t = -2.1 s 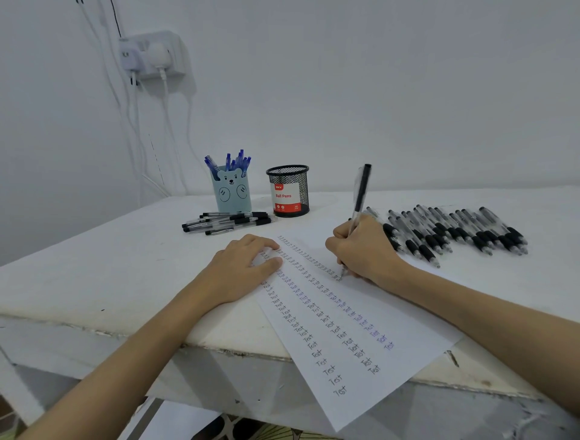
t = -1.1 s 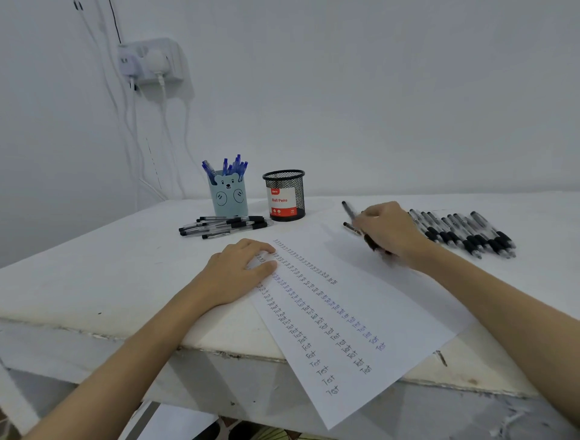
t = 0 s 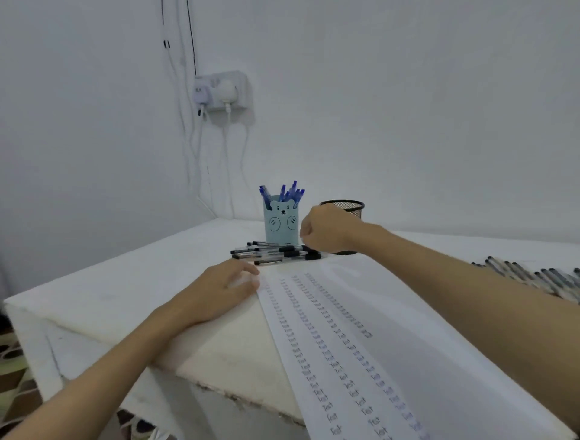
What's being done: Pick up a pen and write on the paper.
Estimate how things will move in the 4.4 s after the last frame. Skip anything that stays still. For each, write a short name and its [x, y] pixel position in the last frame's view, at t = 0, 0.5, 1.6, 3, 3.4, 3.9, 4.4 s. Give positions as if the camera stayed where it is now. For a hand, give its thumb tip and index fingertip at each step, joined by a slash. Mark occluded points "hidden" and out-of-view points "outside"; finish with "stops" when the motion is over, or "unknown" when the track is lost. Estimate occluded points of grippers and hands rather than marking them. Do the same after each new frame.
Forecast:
white sheet of paper with writing: [381, 354] [342, 338] [355, 341] [405, 373] [405, 381] [407, 387] [407, 387]
black and clear click pen: hidden [275, 244] [293, 234] [419, 260] [412, 261] [404, 268] [400, 266]
left hand: [258, 279]/[263, 274] [257, 283]/[258, 278] [256, 284]/[259, 279] [334, 306]/[332, 292] [332, 312]/[333, 292] stops
right hand: [308, 233]/[304, 233] [285, 244]/[277, 237] [316, 235]/[305, 239] [387, 238]/[360, 288] [359, 265]/[376, 308] [371, 302]/[400, 309] [370, 298]/[400, 305]

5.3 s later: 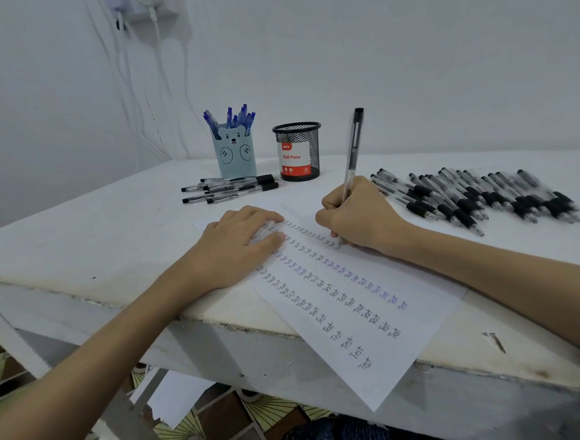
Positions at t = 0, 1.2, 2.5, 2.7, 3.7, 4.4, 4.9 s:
white sheet of paper with writing: [349, 289] [349, 289] [308, 271] [301, 265] [308, 284] [304, 283] [304, 287]
black and clear click pen: [350, 177] [367, 187] hidden hidden hidden hidden hidden
black and clear click pen: hidden hidden hidden [234, 183] [335, 137] [330, 187] [330, 180]
left hand: [283, 231]/[289, 214] [282, 230]/[289, 215] [215, 223]/[221, 215] [208, 224]/[220, 215] [245, 227]/[255, 215] [262, 236]/[273, 218] [259, 237]/[272, 218]
right hand: [324, 212]/[350, 218] [355, 178]/[357, 193] [253, 190]/[248, 191] [242, 192]/[230, 184] [296, 69]/[284, 131] [288, 172]/[293, 207] [303, 219]/[324, 221]

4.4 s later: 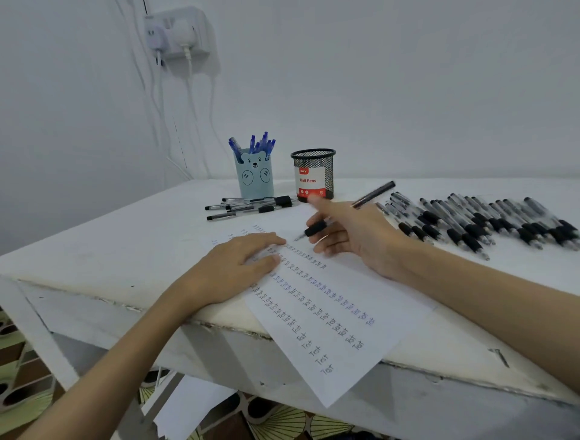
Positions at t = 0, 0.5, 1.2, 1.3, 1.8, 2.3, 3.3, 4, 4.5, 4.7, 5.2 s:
white sheet of paper with writing: [322, 298] [321, 302] [321, 302] [321, 302] [321, 302] [321, 302] [321, 302] [302, 295] [300, 300] [310, 296] [304, 295]
black and clear click pen: [345, 210] [346, 205] [343, 204] [342, 204] [343, 204] [344, 203] [361, 224] [384, 219] hidden hidden hidden
left hand: [282, 253]/[292, 237] [279, 254]/[291, 237] [279, 255]/[291, 238] [279, 255]/[291, 238] [279, 255]/[291, 238] [282, 253]/[290, 238] [288, 262]/[296, 242] [269, 253]/[284, 239] [234, 231]/[242, 228] [228, 240]/[238, 234] [229, 241]/[238, 233]
right hand: [308, 196]/[311, 228] [319, 239]/[341, 241] [319, 238]/[339, 241] [319, 238]/[339, 240] [322, 237]/[341, 240] [322, 234]/[339, 238] [336, 196]/[334, 222] [388, 214]/[384, 211] [306, 191]/[305, 195] [265, 199]/[250, 195] [241, 210]/[236, 208]

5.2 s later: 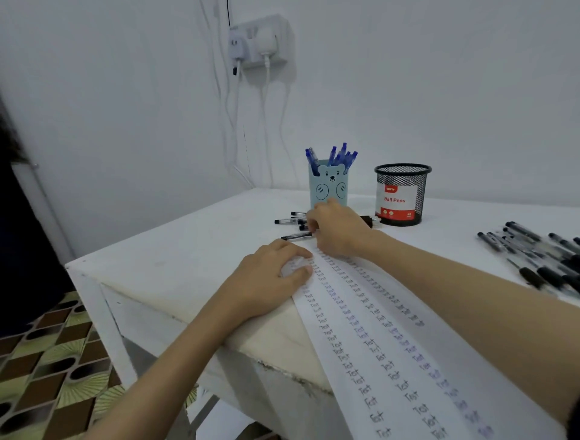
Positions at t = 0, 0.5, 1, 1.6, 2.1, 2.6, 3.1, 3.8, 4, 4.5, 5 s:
white sheet of paper with writing: [408, 349] [402, 356] [452, 361] [489, 382] [495, 394] [506, 404] stops
black and clear click pen: [317, 225] [363, 168] [518, 206] [543, 212] [522, 240] [495, 248] [498, 246] [499, 245] [498, 244] [508, 252] [506, 261]
left hand: [311, 266]/[315, 255] [309, 264]/[312, 255] [321, 272]/[318, 264] [372, 266]/[371, 264] [390, 279]/[386, 269] [387, 282]/[387, 269] [381, 277]/[385, 266] [387, 282]/[386, 268] stops
right hand: [317, 228]/[311, 225] [332, 122]/[338, 172] [518, 120]/[551, 187] [503, 161]/[460, 185] [442, 245]/[458, 292] [443, 288]/[490, 305] [447, 284]/[497, 306] [452, 285]/[496, 304] [449, 282]/[494, 303] [464, 228]/[485, 249] [470, 230]/[465, 256]

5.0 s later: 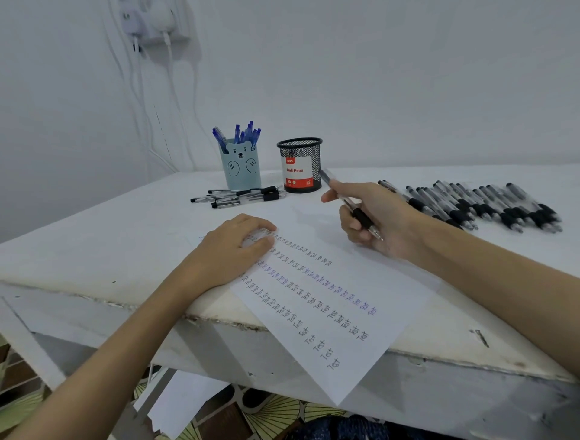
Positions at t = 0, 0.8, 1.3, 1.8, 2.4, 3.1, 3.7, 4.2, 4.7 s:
white sheet of paper with writing: [324, 295] [324, 295] [324, 295] [323, 271] [307, 266] [318, 288] stops
black and clear click pen: [351, 205] [400, 183] [405, 199] hidden hidden hidden hidden hidden hidden
black and clear click pen: hidden hidden hidden hidden [239, 181] [339, 178] [364, 185] [355, 197] [351, 197]
left hand: [273, 235]/[280, 228] [270, 234]/[277, 226] [275, 232]/[282, 220] [224, 228]/[229, 223] [220, 228]/[229, 224] [252, 234]/[260, 234] [282, 245]/[289, 237] stops
right hand: [327, 185]/[325, 205] [383, 175]/[395, 188] [393, 184]/[401, 187] [271, 182]/[266, 187] [251, 180]/[242, 178] [283, 126]/[338, 166] [303, 195]/[315, 229] [324, 238]/[341, 249] [325, 239]/[345, 244]

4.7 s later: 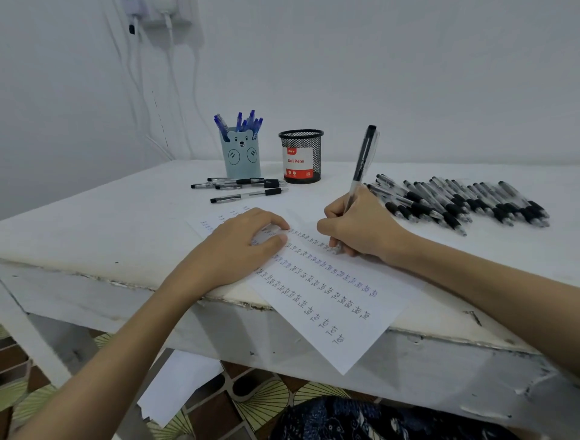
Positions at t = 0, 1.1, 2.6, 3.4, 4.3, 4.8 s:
white sheet of paper with writing: [319, 277] [319, 277] [319, 277] [330, 271] [323, 273] [323, 278]
black and clear click pen: [354, 187] [356, 186] [393, 186] hidden hidden hidden
black and clear click pen: [247, 195] [247, 195] [247, 195] [249, 197] [331, 157] [362, 186]
left hand: [285, 231]/[292, 225] [284, 233]/[292, 225] [290, 233]/[290, 221] [238, 218]/[240, 214] [239, 213]/[245, 210] [282, 213]/[292, 213]
right hand: [327, 227]/[348, 231] [329, 223]/[350, 226] [383, 182]/[395, 183] [252, 190]/[239, 186] [321, 92]/[323, 146] [329, 166]/[322, 206]

